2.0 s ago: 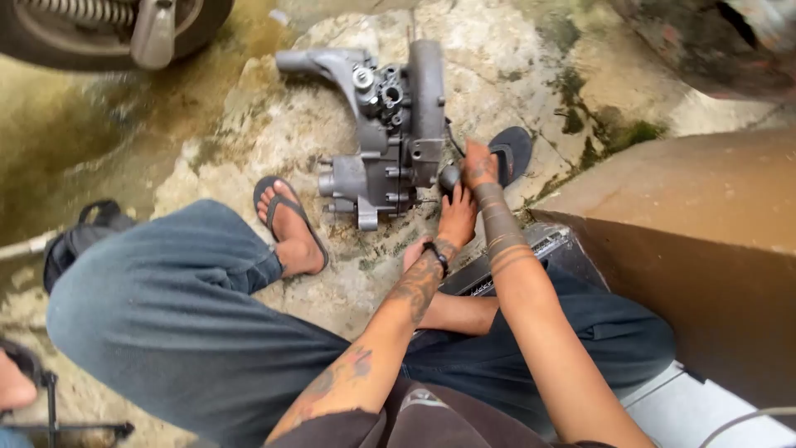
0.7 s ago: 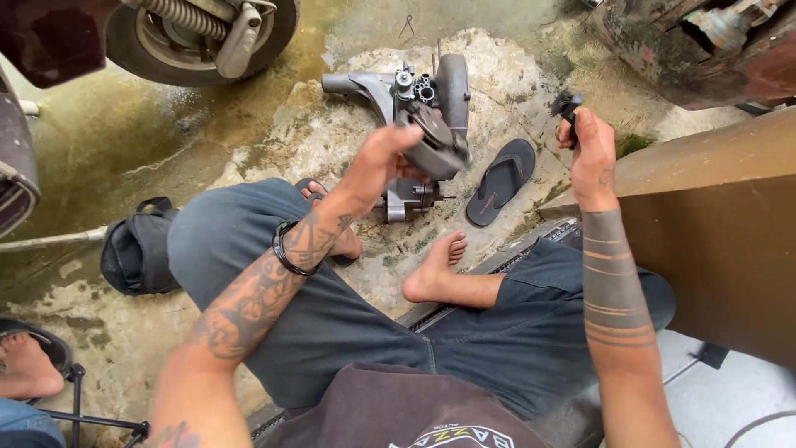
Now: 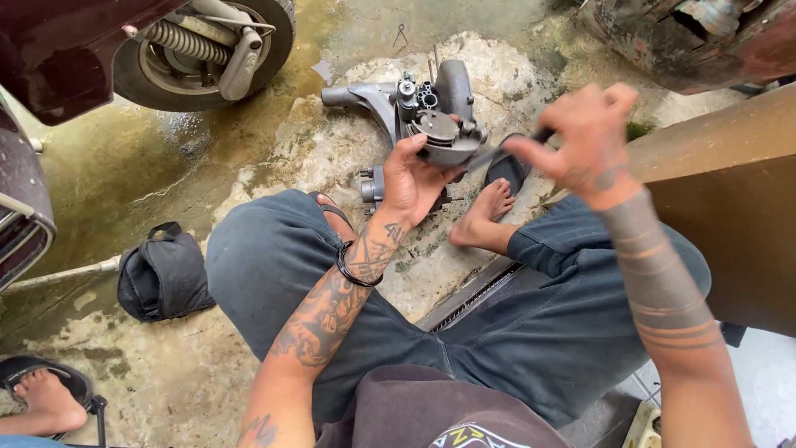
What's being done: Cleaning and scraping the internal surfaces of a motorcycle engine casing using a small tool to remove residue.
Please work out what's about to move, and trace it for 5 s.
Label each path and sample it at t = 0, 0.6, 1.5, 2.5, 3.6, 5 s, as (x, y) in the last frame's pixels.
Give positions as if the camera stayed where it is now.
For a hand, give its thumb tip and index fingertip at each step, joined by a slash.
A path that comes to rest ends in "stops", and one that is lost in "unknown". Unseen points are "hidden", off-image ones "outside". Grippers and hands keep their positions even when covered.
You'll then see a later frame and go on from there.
small grey metal engine housing with round disc: (444, 138) (429, 134) (433, 158) (444, 183) (439, 180) (430, 178)
black-handled wire brush: (537, 139) (541, 92) (546, 109) (526, 121) (510, 140) (500, 146)
left hand: (426, 130)/(450, 114) (417, 149)/(432, 106) (415, 175)/(442, 129) (423, 154)/(448, 161) (419, 156)/(444, 149) (408, 151)/(435, 145)
right hand: (499, 141)/(543, 139) (496, 109)/(555, 89) (520, 112)/(546, 112) (489, 127)/(527, 124) (478, 150)/(510, 138) (469, 153)/(499, 147)

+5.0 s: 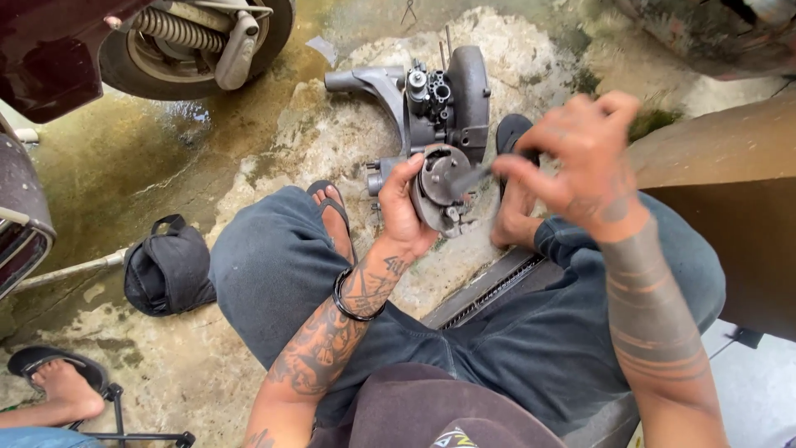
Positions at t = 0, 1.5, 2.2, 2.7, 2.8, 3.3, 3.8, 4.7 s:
black-handled wire brush: (522, 158) (527, 152) (530, 170) (537, 163) (539, 166) (528, 167) (515, 179) (529, 142)
left hand: (419, 158)/(448, 150) (423, 164)/(454, 157) (398, 158)/(428, 150) (399, 159)/(446, 149) (399, 161)/(441, 147) (408, 170)/(446, 145) (420, 178)/(460, 156) (433, 178)/(455, 156)
right hand: (487, 167)/(520, 158) (500, 156)/(530, 146) (503, 174)/(538, 174) (516, 163)/(547, 162) (516, 170)/(544, 167) (505, 169)/(530, 168) (483, 187)/(509, 181) (499, 137)/(537, 145)

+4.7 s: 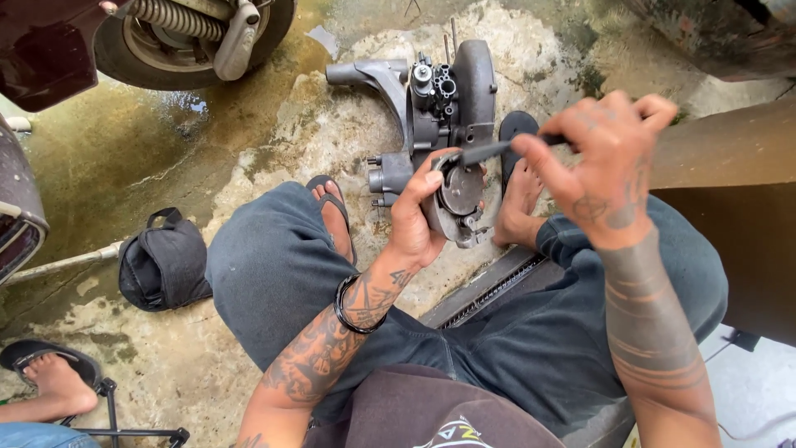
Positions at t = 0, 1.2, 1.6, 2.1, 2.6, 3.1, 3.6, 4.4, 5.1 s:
small grey metal engine housing with round disc: (456, 198) (445, 193) (446, 194) (448, 199) (448, 198) (444, 198) (431, 191) (410, 183) (428, 208)
black-handled wire brush: (537, 142) (534, 159) (512, 176) (506, 189) (508, 189) (521, 169) (506, 184) (506, 168) (495, 194)
left hand: (438, 177)/(460, 154) (421, 159)/(464, 158) (423, 158)/(453, 158) (428, 158)/(465, 164) (428, 168)/(459, 164) (421, 154)/(460, 163) (411, 156)/(445, 146) (371, 151)/(412, 138) (410, 170)/(447, 161)
right hand: (508, 136)/(545, 145) (504, 160)/(542, 147) (476, 191)/(508, 167) (471, 207)/(498, 188) (473, 203)/(500, 188) (496, 175)/(528, 164) (488, 185)/(511, 184) (477, 167)/(500, 173) (466, 203)/(477, 190)

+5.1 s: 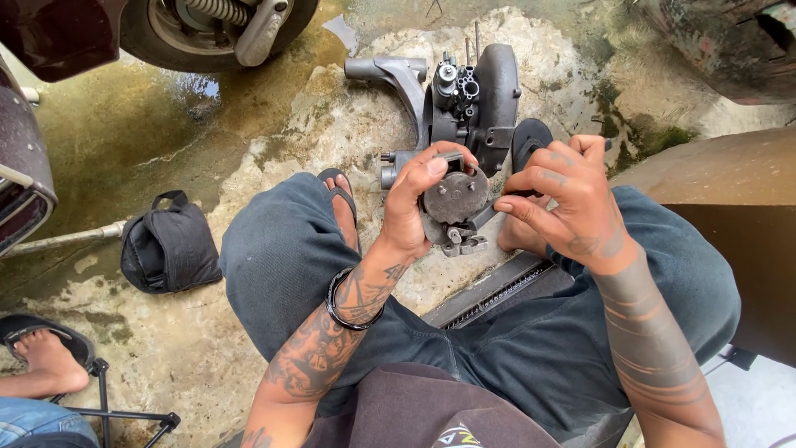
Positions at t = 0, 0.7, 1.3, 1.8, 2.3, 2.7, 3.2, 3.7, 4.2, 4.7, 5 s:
small grey metal engine housing with round disc: (454, 205) (455, 195) (433, 180) (432, 190) (444, 189) (458, 187) (462, 176) (470, 188) (469, 195) (453, 181) (445, 184)
black-handled wire brush: (522, 195) (515, 194) (593, 152) (527, 198) (548, 189) (533, 201) (561, 176) (612, 140) (615, 144) (518, 180) (502, 178)
left hand: (441, 165)/(475, 160) (445, 160)/(466, 156) (405, 142)/(434, 144) (404, 145)/(460, 132) (417, 135)/(463, 144) (441, 164)/(473, 141) (446, 165)/(462, 135) (461, 172)/(488, 141) (455, 179)/(486, 149) (436, 174)/(449, 128) (428, 180)/(433, 137)
right hand: (493, 202)/(503, 190) (485, 202)/(499, 197) (559, 146)/(572, 158) (498, 199)/(496, 205) (513, 199)/(520, 187) (501, 211)/(507, 208) (527, 181)/(533, 183) (555, 136)/(570, 141) (573, 140)/(584, 143) (509, 175)/(512, 138) (491, 176)/(492, 141)

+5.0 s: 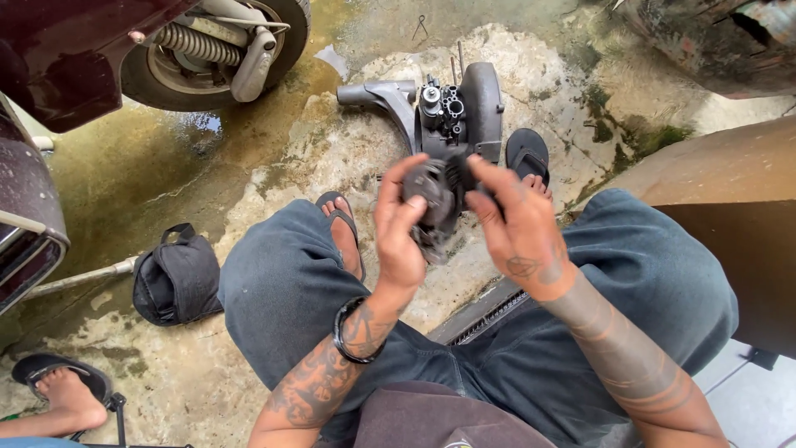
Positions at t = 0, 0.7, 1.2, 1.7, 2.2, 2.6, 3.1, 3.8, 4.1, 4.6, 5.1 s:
small grey metal engine housing with round disc: (432, 204) (446, 209) (406, 183) (413, 183) (419, 186) (433, 197) (442, 202) (432, 190) (443, 193) (413, 188) (440, 193)
black-handled wire brush: (485, 195) (492, 187) (468, 234) (483, 223) (545, 178) (520, 199) (530, 189) (511, 221) (488, 219) (536, 216) (491, 224)
left hand: (414, 202)/(416, 160) (430, 204)/(429, 161) (383, 180)/(377, 141) (379, 173)/(385, 137) (387, 175)/(395, 139) (407, 184)/(424, 147) (420, 191)/(438, 155) (413, 181)/(425, 142) (427, 182)/(434, 142) (382, 172)/(407, 132) (426, 180)/(425, 133)
right hand: (473, 194)/(472, 160) (489, 189)/(483, 157) (451, 228)/(435, 200) (471, 218)/(444, 196) (515, 181)/(492, 170) (500, 205)/(469, 201) (524, 194)/(485, 190) (494, 216)/(487, 214) (463, 223)/(460, 218) (544, 226)/(513, 201) (473, 227)/(465, 215)

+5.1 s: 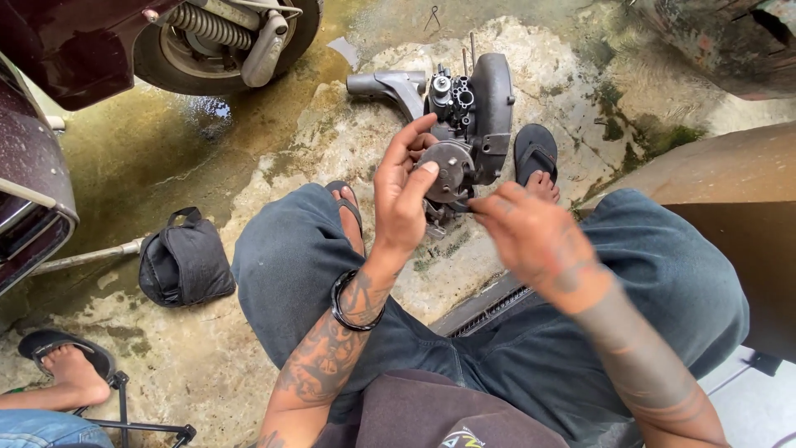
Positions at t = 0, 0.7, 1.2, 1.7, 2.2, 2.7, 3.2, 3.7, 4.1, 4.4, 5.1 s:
small grey metal engine housing with round disc: (445, 180) (450, 181) (399, 177) (429, 187) (413, 188) (393, 172) (428, 180) (451, 190) (429, 178) (438, 186) (388, 172)
black-handled wire brush: (495, 214) (489, 212) (514, 240) (501, 222) (495, 232) (540, 224) (508, 237) (504, 221) (512, 249) (501, 222) (518, 235)
left hand: (431, 167)/(432, 120) (438, 171)/(439, 121) (370, 171)/(375, 102) (410, 173)/(412, 116) (390, 177)/(393, 115) (360, 161)/(364, 107) (408, 167)/(411, 121) (437, 176)/(438, 135) (408, 159)/(408, 116) (417, 173)/(428, 122) (356, 154)/(365, 102)
right hand: (477, 216)/(469, 204) (479, 215)/(466, 206) (519, 249)/(502, 238) (481, 221)/(471, 219) (494, 241)/(477, 220) (549, 231)/(531, 216) (509, 245)/(487, 235) (498, 221)/(485, 207) (511, 245)/(484, 237) (498, 225)/(481, 209) (525, 237)/(497, 220)

